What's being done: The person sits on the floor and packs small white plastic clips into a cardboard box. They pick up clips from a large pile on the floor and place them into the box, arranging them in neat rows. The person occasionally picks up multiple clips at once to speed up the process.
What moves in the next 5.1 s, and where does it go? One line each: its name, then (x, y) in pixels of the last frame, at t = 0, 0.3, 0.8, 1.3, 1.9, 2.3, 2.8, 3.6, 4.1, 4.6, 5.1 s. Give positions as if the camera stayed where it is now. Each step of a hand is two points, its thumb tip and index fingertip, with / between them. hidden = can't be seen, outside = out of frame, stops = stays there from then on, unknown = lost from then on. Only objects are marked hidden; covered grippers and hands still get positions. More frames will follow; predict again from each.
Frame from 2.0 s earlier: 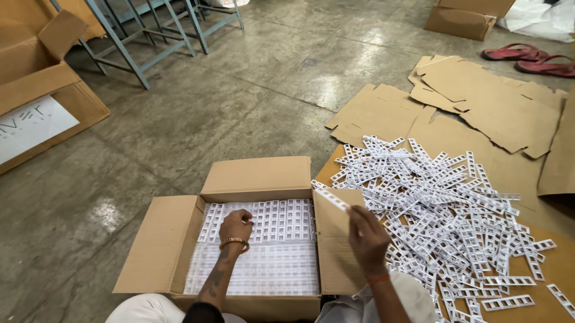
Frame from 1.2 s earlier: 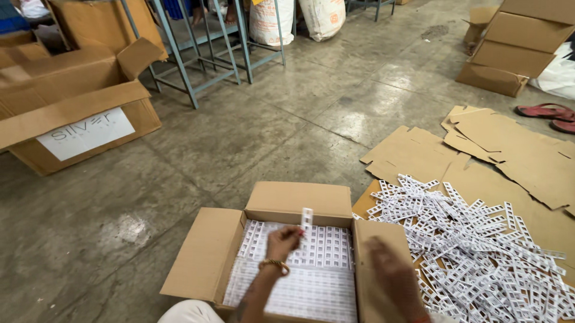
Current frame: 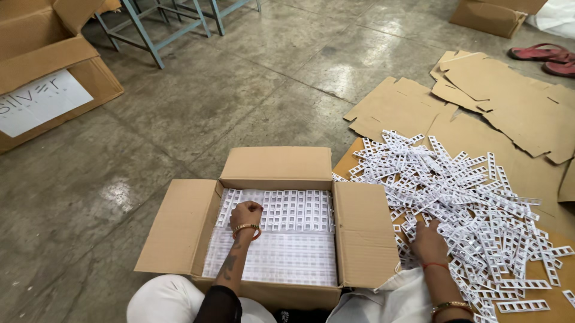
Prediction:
white plastic clip strip: hidden hidden (323, 200) (256, 203) (253, 210) hidden hidden hidden hidden hidden hidden
white plastic clip strip: hidden hidden hidden hidden hidden (420, 234) (355, 220) (247, 207) (246, 208) hidden hidden
white plastic clip strip: hidden hidden hidden hidden hidden hidden hidden hidden hidden (459, 237) (285, 210)
left hand: (260, 208)/(260, 208) (258, 204)/(257, 204) (322, 207)/(327, 206) (256, 209)/(251, 204) (259, 210)/(255, 208) (252, 211)/(251, 210) (341, 209)/(346, 212) (247, 204)/(245, 205) (248, 204)/(247, 204) (264, 201)/(262, 200) (289, 223)/(290, 222)
right hand: (414, 242)/(420, 230) (431, 232)/(434, 231) (330, 240)/(324, 229) (412, 242)/(410, 235) (412, 239)/(413, 234) (421, 236)/(423, 238) (358, 228)/(360, 227) (426, 251)/(433, 238) (440, 264)/(437, 257) (453, 239)/(455, 230) (285, 250)/(275, 239)

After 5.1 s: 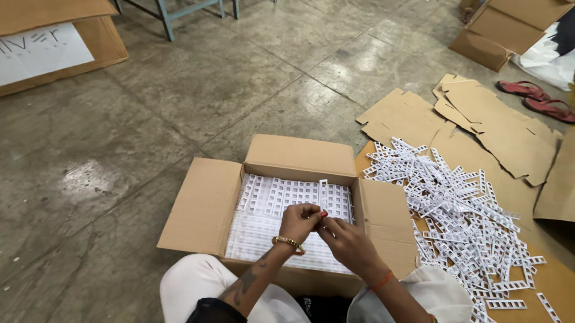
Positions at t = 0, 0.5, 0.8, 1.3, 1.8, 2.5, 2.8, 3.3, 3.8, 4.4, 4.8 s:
white plastic clip strip: (323, 200) (269, 181) (270, 191) (272, 195) (271, 196) hidden hidden hidden hidden hidden hidden
white plastic clip strip: hidden hidden hidden hidden hidden (324, 205) (239, 158) (205, 163) stops
left hand: (322, 213)/(321, 213) (266, 189)/(266, 187) (265, 198)/(266, 195) (266, 198)/(266, 193) (264, 198)/(262, 198) (321, 206)/(325, 209) (240, 167)/(245, 167) (206, 168)/(211, 169) stops
right hand: (329, 237)/(320, 225) (353, 239)/(349, 229) (393, 231)/(393, 225) (465, 297)/(467, 274) (475, 304)/(479, 290) (332, 229)/(325, 221) (302, 214)/(302, 210) (262, 193)/(263, 193) (264, 193)/(264, 194) (268, 194)/(267, 194) (262, 191)/(263, 191)

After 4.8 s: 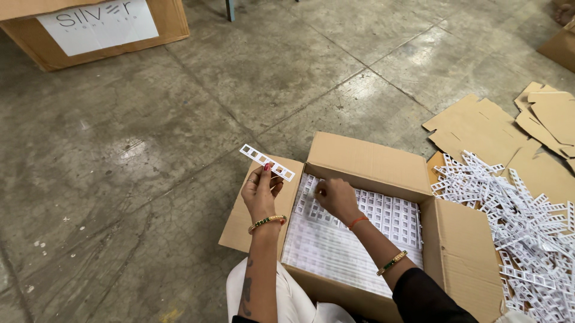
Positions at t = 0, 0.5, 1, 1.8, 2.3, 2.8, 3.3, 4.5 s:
white plastic clip strip: (267, 162) (274, 164) (278, 163) (302, 177) (307, 192) (300, 193) stops
left hand: (267, 166)/(272, 167) (273, 166)/(280, 169) (277, 167)/(283, 169) (297, 179)/(297, 177) (285, 169)/(284, 168) (290, 172)/(288, 169) (290, 174)/(289, 171) (267, 187)/(266, 188)
right hand: (316, 195)/(317, 195) (306, 194)/(309, 193) (312, 194)/(311, 194) (305, 181)/(304, 174) (309, 193)/(309, 192) (301, 192)/(305, 193) (316, 187)/(317, 184) outside

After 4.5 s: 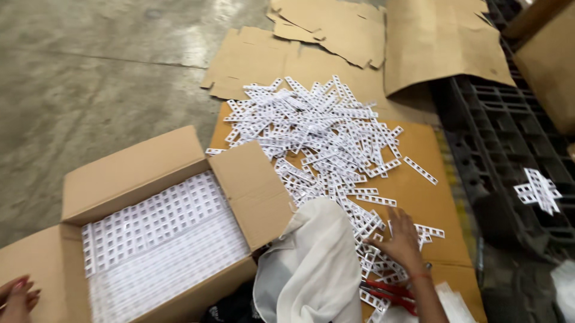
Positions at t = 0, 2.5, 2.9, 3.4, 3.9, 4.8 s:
bunch of white plastic clips: hidden hidden hidden hidden (329, 183) (368, 151)
right hand: (365, 242)/(390, 207) (367, 282)/(370, 249) (351, 219)/(353, 187) (326, 202)/(333, 174) (335, 200)/(335, 178) (354, 163)/(355, 161)

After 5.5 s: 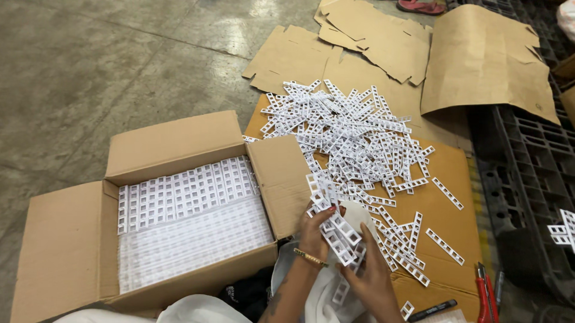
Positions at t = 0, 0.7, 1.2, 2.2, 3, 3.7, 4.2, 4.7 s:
bunch of white plastic clips: (336, 226) (334, 233) (334, 237) (52, 235) (75, 229) (111, 219) (114, 218) (124, 217)
white plastic clip strip: hidden hidden hidden (223, 189) (147, 264) hidden hidden hidden
left hand: (331, 208)/(329, 195) (338, 220)/(339, 213) (343, 225)/(340, 212) (35, 214)/(45, 207) (63, 213)/(66, 206) (118, 202)/(119, 196) (116, 200)/(123, 195) (125, 199)/(129, 195)
right hand: (340, 264)/(363, 224) (400, 220)/(394, 206) (351, 202)/(350, 183) (229, 197)/(228, 194) (150, 242)/(152, 237) (122, 221)/(127, 204) (115, 213)/(118, 205) (134, 200)/(131, 189)

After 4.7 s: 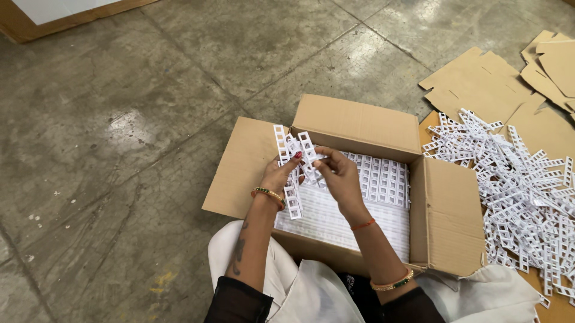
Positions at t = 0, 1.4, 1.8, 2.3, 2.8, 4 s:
bunch of white plastic clips: (289, 169) (284, 161) (286, 165) (302, 179) (298, 179) (265, 155)
white plastic clip strip: hidden hidden hidden (329, 169) (315, 177) (325, 177)
left hand: (300, 156)/(299, 153) (293, 151)/(289, 148) (296, 153)/(292, 151) (314, 176)/(307, 168) (308, 170)/(307, 167) (275, 147)/(273, 145)
right hand: (316, 163)/(315, 152) (320, 189)/(331, 178) (311, 196)/(317, 189) (323, 189)/(330, 187) (320, 199)/(320, 195) (323, 186)/(324, 179)

